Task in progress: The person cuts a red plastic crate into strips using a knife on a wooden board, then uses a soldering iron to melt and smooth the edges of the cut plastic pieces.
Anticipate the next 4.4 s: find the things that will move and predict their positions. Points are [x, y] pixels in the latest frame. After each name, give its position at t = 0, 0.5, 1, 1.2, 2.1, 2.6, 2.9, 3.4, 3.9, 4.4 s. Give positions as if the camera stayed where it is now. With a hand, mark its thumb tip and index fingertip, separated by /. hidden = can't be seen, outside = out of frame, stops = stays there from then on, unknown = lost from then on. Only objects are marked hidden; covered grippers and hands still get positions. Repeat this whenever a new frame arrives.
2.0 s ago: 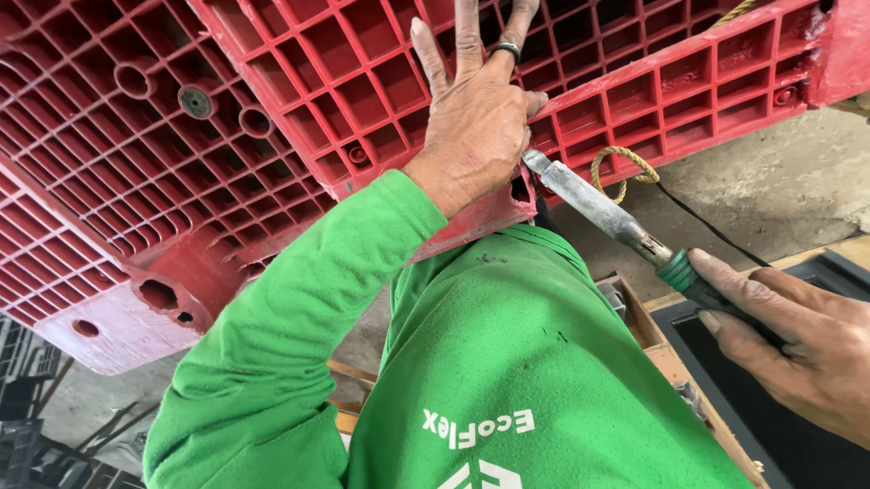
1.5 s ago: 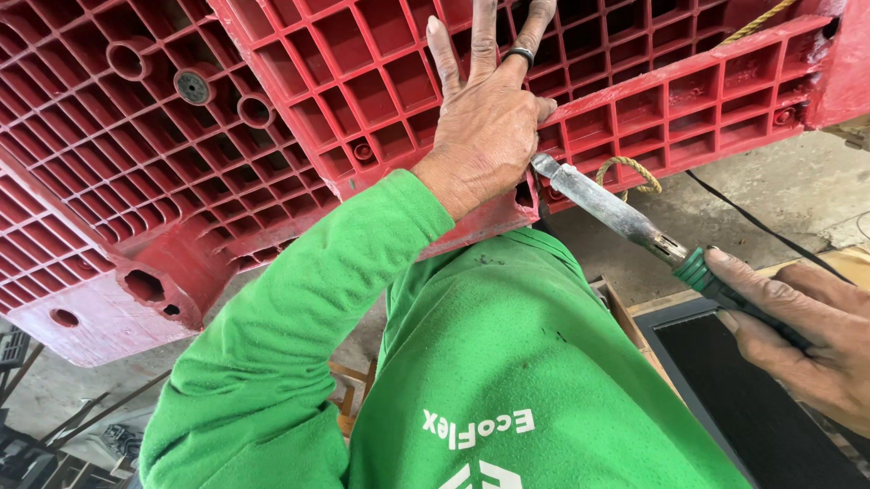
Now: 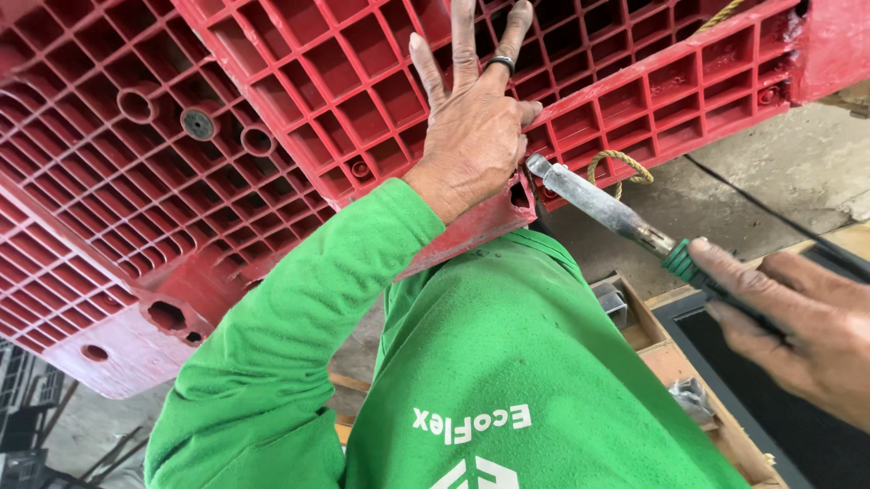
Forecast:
soldering iron with green handle: [658, 243] [636, 267] [640, 254] [639, 248] [645, 272] [633, 260] [626, 261] [600, 258] [591, 262] [582, 284]
left hand: [516, 140]/[538, 124] [519, 144]/[543, 116] [519, 137]/[540, 118] [517, 143]/[538, 120] [520, 146]/[541, 110] [519, 145]/[522, 103] [510, 142]/[516, 134] [515, 139]/[521, 134] [509, 141]/[521, 133] [502, 143]/[525, 122]
right hand: [712, 317]/[698, 242] [689, 351]/[672, 276] [694, 332]/[674, 261] [696, 330]/[675, 263] [685, 348]/[688, 281] [668, 336]/[670, 272] [655, 333]/[660, 276] [627, 330]/[630, 276] [614, 329]/[620, 275] [596, 351]/[611, 301]

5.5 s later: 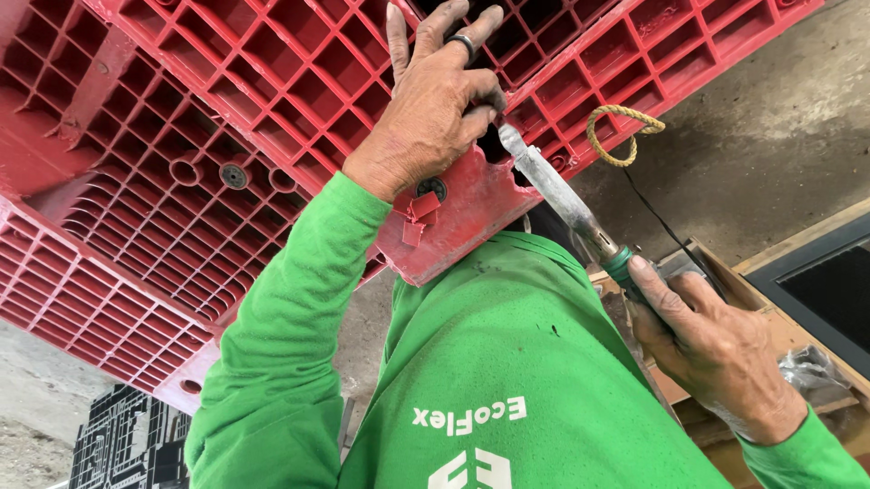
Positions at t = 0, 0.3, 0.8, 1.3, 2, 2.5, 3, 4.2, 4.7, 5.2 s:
soldering iron with green handle: [601, 244] [602, 243] [607, 237] [621, 226] [627, 223] [611, 232] [606, 242] [633, 215] stops
left hand: [491, 119]/[497, 112] [492, 119]/[498, 113] [494, 117]/[500, 113] [493, 117]/[499, 116] [495, 120]/[507, 111] [500, 131]/[504, 113] [496, 125]/[500, 114] [496, 115]/[506, 105] [525, 100]/[521, 86] [515, 114]/[515, 97]
right hand: [638, 319]/[636, 259] [641, 317]/[639, 256] [643, 311]/[639, 251] [665, 291]/[654, 234] [668, 286]/[661, 229] [650, 292]/[648, 238] [648, 311]/[642, 257] [685, 276]/[667, 220] stops

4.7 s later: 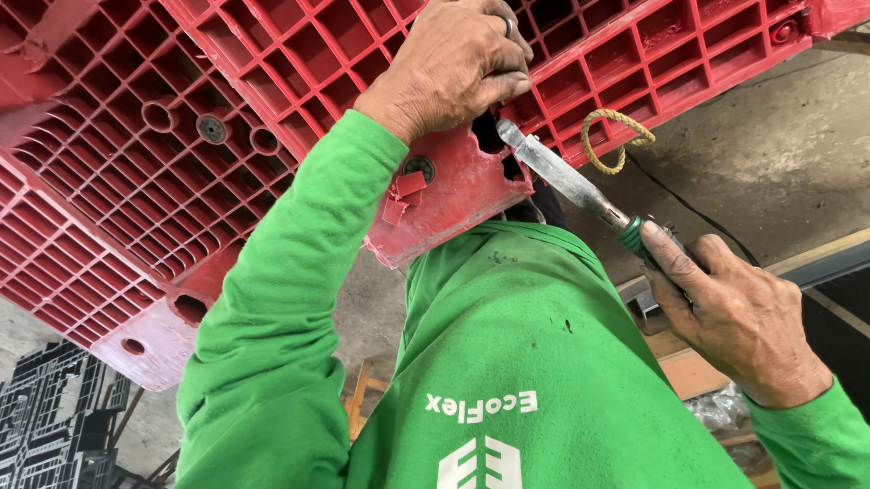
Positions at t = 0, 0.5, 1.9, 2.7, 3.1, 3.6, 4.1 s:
soldering iron with green handle: [616, 217] [612, 220] [595, 259] [604, 236] [608, 232] [605, 234] [601, 239]
left hand: [526, 88]/[524, 74] [514, 101]/[516, 85] [508, 102]/[514, 82] [506, 99]/[516, 82] [507, 98]/[519, 83] [511, 97]/[518, 81] [515, 98]/[521, 79]
right hand: [655, 280]/[646, 223] [650, 282]/[646, 227] [620, 326]/[626, 275] [632, 303]/[632, 244] [639, 294]/[637, 239] [633, 301]/[629, 239] [629, 309]/[626, 248]

